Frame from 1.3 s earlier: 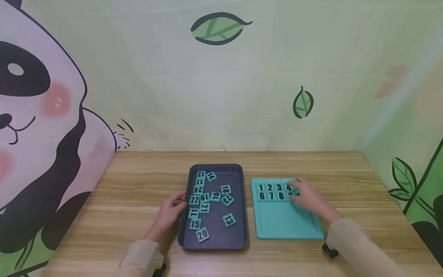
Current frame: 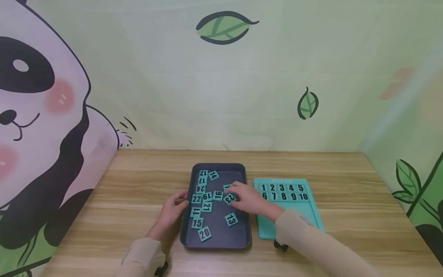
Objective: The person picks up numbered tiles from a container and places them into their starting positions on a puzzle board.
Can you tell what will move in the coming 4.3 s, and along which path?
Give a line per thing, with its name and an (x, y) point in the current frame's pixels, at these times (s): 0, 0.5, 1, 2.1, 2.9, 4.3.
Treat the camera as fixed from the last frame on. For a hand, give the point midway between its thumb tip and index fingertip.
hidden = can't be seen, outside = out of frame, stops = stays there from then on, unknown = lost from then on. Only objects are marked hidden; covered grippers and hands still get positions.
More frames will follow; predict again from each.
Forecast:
teal number tile 11: (197, 212) (197, 212) (197, 212) (196, 217) (199, 219) (253, 200)
right hand: (225, 193) (208, 203) (198, 210) (196, 210) (199, 214) (249, 195)

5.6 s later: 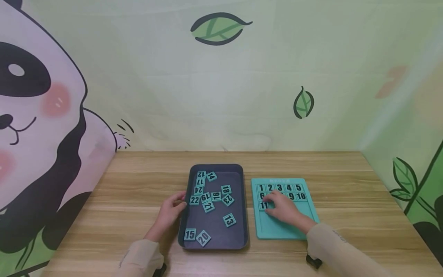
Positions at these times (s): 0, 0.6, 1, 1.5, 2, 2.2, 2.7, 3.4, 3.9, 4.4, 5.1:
teal number tile 12: (201, 175) (201, 175) (201, 175) (201, 175) (201, 175) (201, 175) (201, 175) (202, 175) (207, 186) (208, 187) (204, 197)
right hand: (257, 201) (246, 193) (231, 194) (217, 198) (208, 189) (204, 183) (200, 176) (199, 182) (203, 184) (206, 186) (203, 192)

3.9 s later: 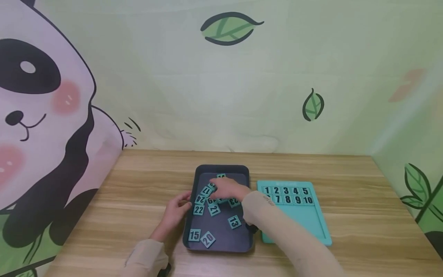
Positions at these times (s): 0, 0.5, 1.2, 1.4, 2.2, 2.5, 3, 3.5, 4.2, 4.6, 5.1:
teal number tile 12: (212, 186) (213, 187) (209, 198) (209, 198) (210, 209) (210, 209) (216, 206) (234, 208) (270, 206) (281, 210) (283, 213)
right hand: (208, 184) (211, 186) (208, 193) (208, 193) (209, 203) (209, 203) (215, 200) (230, 201) (264, 199) (274, 202) (277, 206)

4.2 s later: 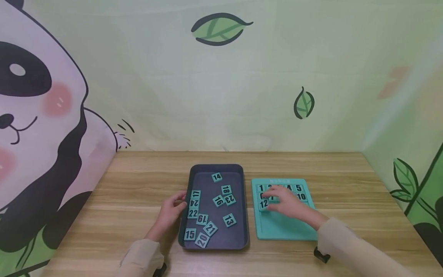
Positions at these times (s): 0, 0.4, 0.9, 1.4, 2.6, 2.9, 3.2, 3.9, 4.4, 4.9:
teal number tile 12: (264, 204) (275, 207) (277, 210) (275, 207) stops
right hand: (258, 197) (268, 199) (271, 204) (268, 203) (252, 185) (247, 181) (240, 178) (222, 189) (214, 200) (212, 206)

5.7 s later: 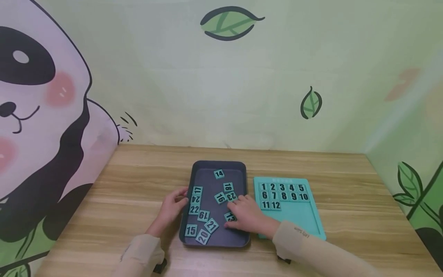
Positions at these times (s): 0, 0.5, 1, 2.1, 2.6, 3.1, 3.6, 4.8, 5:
teal number tile 13: (230, 217) (227, 217) (226, 217) (277, 202) (288, 205) (286, 205) hidden hidden (286, 206)
right hand: (224, 212) (223, 210) (224, 209) (269, 196) (280, 199) (277, 199) (258, 188) (221, 175) (218, 177)

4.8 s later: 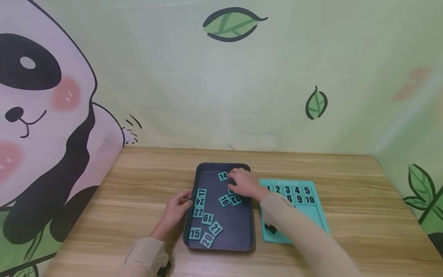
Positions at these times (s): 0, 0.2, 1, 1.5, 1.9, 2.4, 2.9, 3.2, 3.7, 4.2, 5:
teal number tile 14: (223, 176) (224, 176) (224, 185) (222, 184) (222, 187) (229, 192) (245, 200) (260, 203) (287, 206) (303, 208) (302, 208)
right hand: (225, 177) (222, 179) (221, 181) (220, 181) (221, 183) (226, 187) (242, 195) (256, 198) (280, 200) (295, 202) (289, 200)

